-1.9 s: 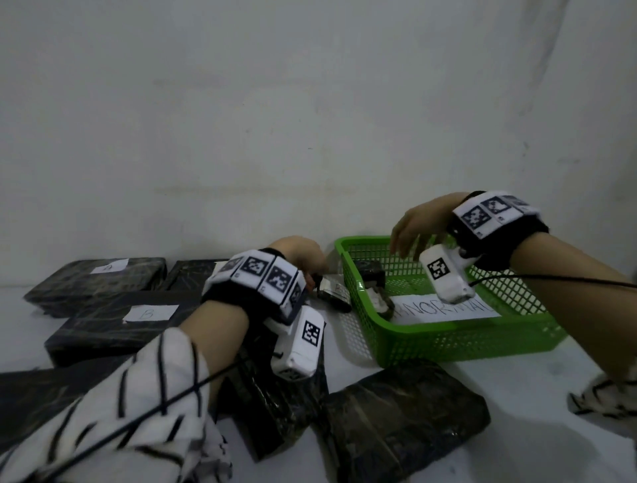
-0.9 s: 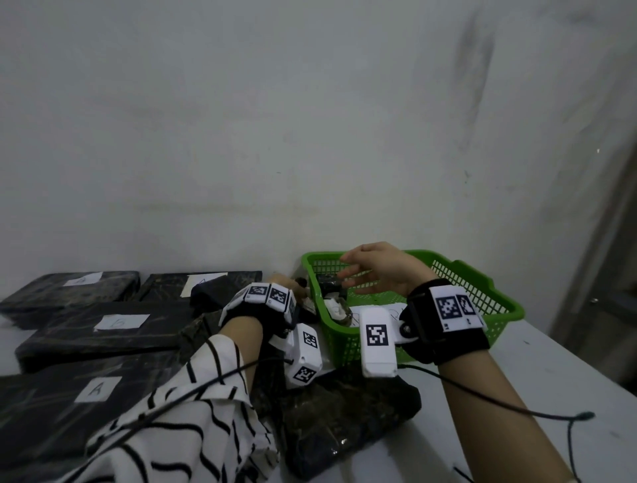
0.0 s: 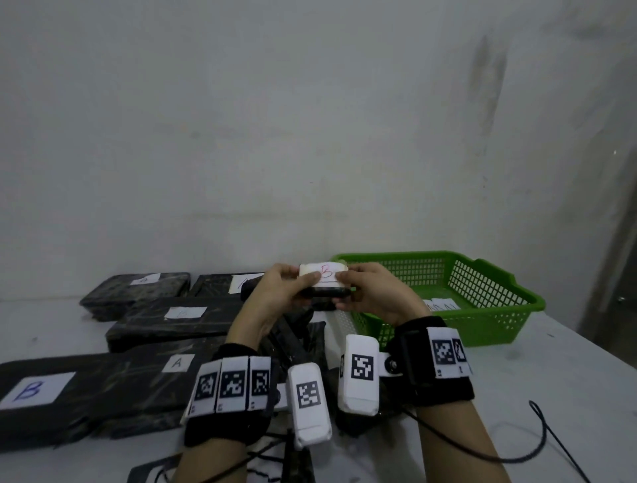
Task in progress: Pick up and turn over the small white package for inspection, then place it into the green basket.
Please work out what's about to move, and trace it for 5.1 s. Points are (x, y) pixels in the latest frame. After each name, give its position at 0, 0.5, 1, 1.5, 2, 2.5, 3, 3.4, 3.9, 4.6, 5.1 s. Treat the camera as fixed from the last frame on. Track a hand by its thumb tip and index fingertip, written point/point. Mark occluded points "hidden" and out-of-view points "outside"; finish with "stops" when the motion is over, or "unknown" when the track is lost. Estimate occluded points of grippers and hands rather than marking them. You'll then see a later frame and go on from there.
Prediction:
small white package: (323, 278) (320, 279) (323, 295) (320, 278) (322, 280) (325, 270) (326, 271) (312, 265) (314, 274) (323, 281) (313, 277)
left hand: (317, 274)/(307, 271) (313, 278)/(319, 265) (312, 292)/(327, 284) (318, 312)/(321, 261) (316, 298)/(324, 264) (319, 300)/(316, 256) (318, 288)/(307, 274) (326, 291)/(299, 268) (322, 284)/(322, 241) (335, 293)/(322, 277) (319, 293)/(308, 258)
right hand: (333, 277)/(330, 280) (331, 278)/(327, 268) (332, 298)/(339, 283) (328, 286)/(317, 256) (330, 289)/(326, 269) (331, 299)/(325, 259) (332, 288)/(327, 259) (311, 276)/(309, 255) (318, 268)/(305, 268) (322, 278)/(313, 276) (320, 280)/(319, 265)

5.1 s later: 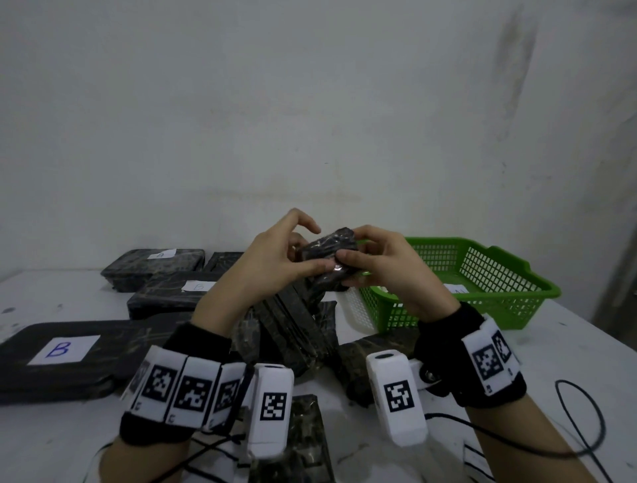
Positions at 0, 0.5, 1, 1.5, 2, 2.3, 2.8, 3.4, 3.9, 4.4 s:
small white package: (330, 251) (325, 246) (333, 239) (339, 237) (327, 237) (329, 242) (337, 251) (338, 259) (334, 245) (334, 247)
left hand: (335, 267)/(325, 233) (334, 269)/(324, 235) (334, 257)/(331, 228) (335, 268)/(322, 229) (305, 254)/(321, 227) (304, 249)/(317, 230) (329, 257)/(328, 224) (333, 271)/(333, 237) (331, 267)/(334, 235) (327, 253)/(332, 221)
right hand: (336, 255)/(335, 241) (335, 269)/(335, 235) (341, 253)/(343, 221) (343, 246)/(356, 213) (338, 242)/(328, 241) (347, 229)/(322, 246) (342, 258)/(332, 231) (343, 261)/(346, 238) (341, 267)/(335, 234) (341, 262)/(334, 229)

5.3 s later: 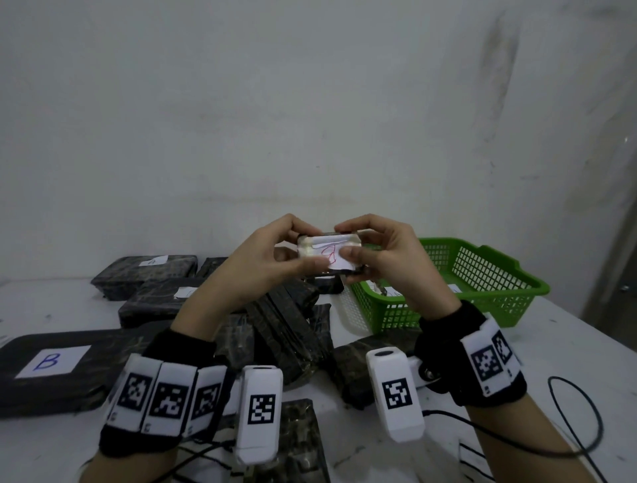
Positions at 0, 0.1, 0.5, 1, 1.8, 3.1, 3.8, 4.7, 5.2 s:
small white package: (329, 252) (331, 251) (333, 269) (331, 258) (335, 240) (324, 248) (332, 251) (326, 231) (337, 250)
left hand: (332, 255)/(322, 239) (325, 245)/(319, 237) (335, 266)/(339, 256) (335, 259)/(343, 245) (328, 259)/(319, 237) (321, 238)/(328, 241) (340, 262)/(325, 237) (319, 238)/(311, 229) (333, 241)/(328, 239)
right hand: (338, 251)/(335, 230) (340, 248)/(342, 219) (334, 254)/(344, 234) (335, 250)/(332, 247) (332, 262)/(336, 231) (331, 246)/(337, 218) (329, 263)/(332, 220) (349, 233)/(336, 212) (340, 232)/(336, 226)

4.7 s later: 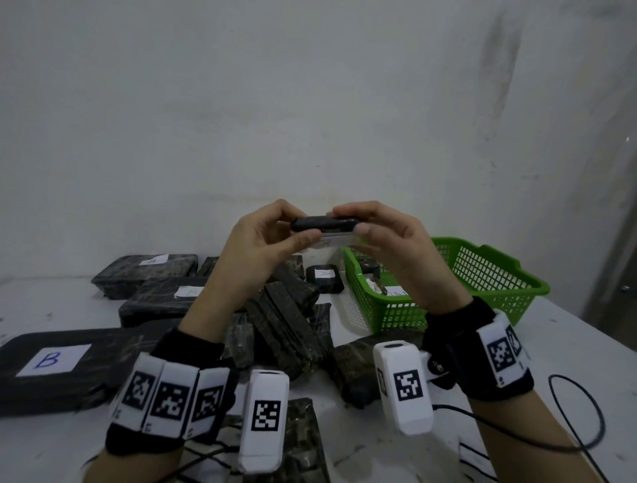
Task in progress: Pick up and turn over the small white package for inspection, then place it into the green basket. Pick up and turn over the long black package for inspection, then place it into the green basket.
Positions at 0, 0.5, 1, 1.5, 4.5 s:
small white package: (326, 230) (337, 249) (334, 254) (329, 249) (389, 274)
left hand: (319, 237)/(311, 228) (333, 240)/(328, 238) (324, 253)/(324, 244) (318, 239)/(323, 230) (366, 233)/(347, 232)
right hand: (349, 232)/(336, 212) (340, 232)/(336, 225) (337, 254)/(329, 235) (329, 274)/(329, 232) (396, 261)/(400, 258)

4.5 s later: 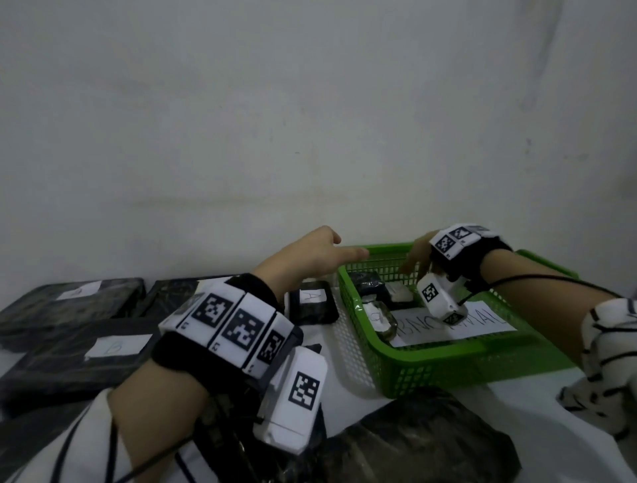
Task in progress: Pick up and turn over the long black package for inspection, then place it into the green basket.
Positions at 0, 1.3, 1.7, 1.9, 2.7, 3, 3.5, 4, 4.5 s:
long black package: (234, 438) (199, 400) (277, 331) (280, 326) (277, 325) (284, 322) (261, 297) (274, 298) (269, 293)
left hand: (367, 248)/(340, 245) (249, 363)/(228, 360) (235, 307)/(218, 291) (239, 303)/(232, 289) (221, 308)/(212, 282) (228, 305)/(205, 294) (164, 223)/(184, 198) (202, 284)/(207, 245) (204, 277)/(185, 247)
right hand: (407, 275)/(411, 270) (254, 433)/(274, 389) (340, 288)/(340, 279) (343, 288)/(343, 273) (344, 294)/(340, 272) (350, 290)/(366, 278) (357, 253)/(362, 239) (342, 310)/(344, 232) (333, 295)/(357, 245)

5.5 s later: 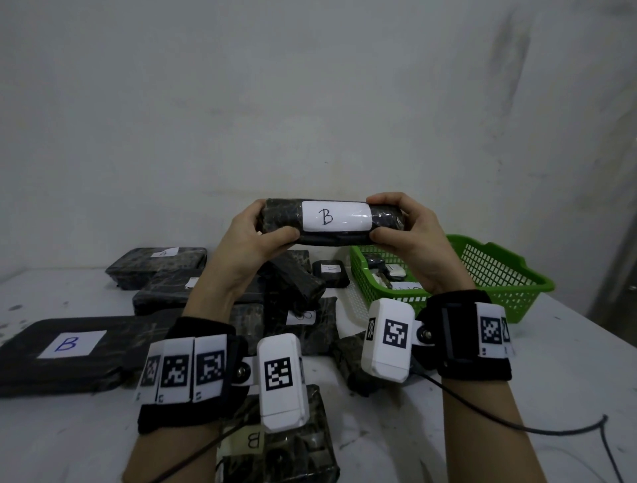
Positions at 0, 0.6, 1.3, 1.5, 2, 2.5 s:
long black package: (333, 221) (331, 228) (333, 236) (330, 231) (326, 225) (326, 224)
left hand: (302, 230)/(293, 208) (301, 218)/(290, 189) (301, 229)/(284, 198) (304, 229)/(286, 194) (296, 213)/(293, 211) (293, 206)/(291, 205)
right hand: (367, 236)/(366, 203) (360, 221)/(369, 193) (360, 247)/(358, 208) (360, 249)/(365, 201) (364, 214)/(358, 206) (360, 218)/(362, 209)

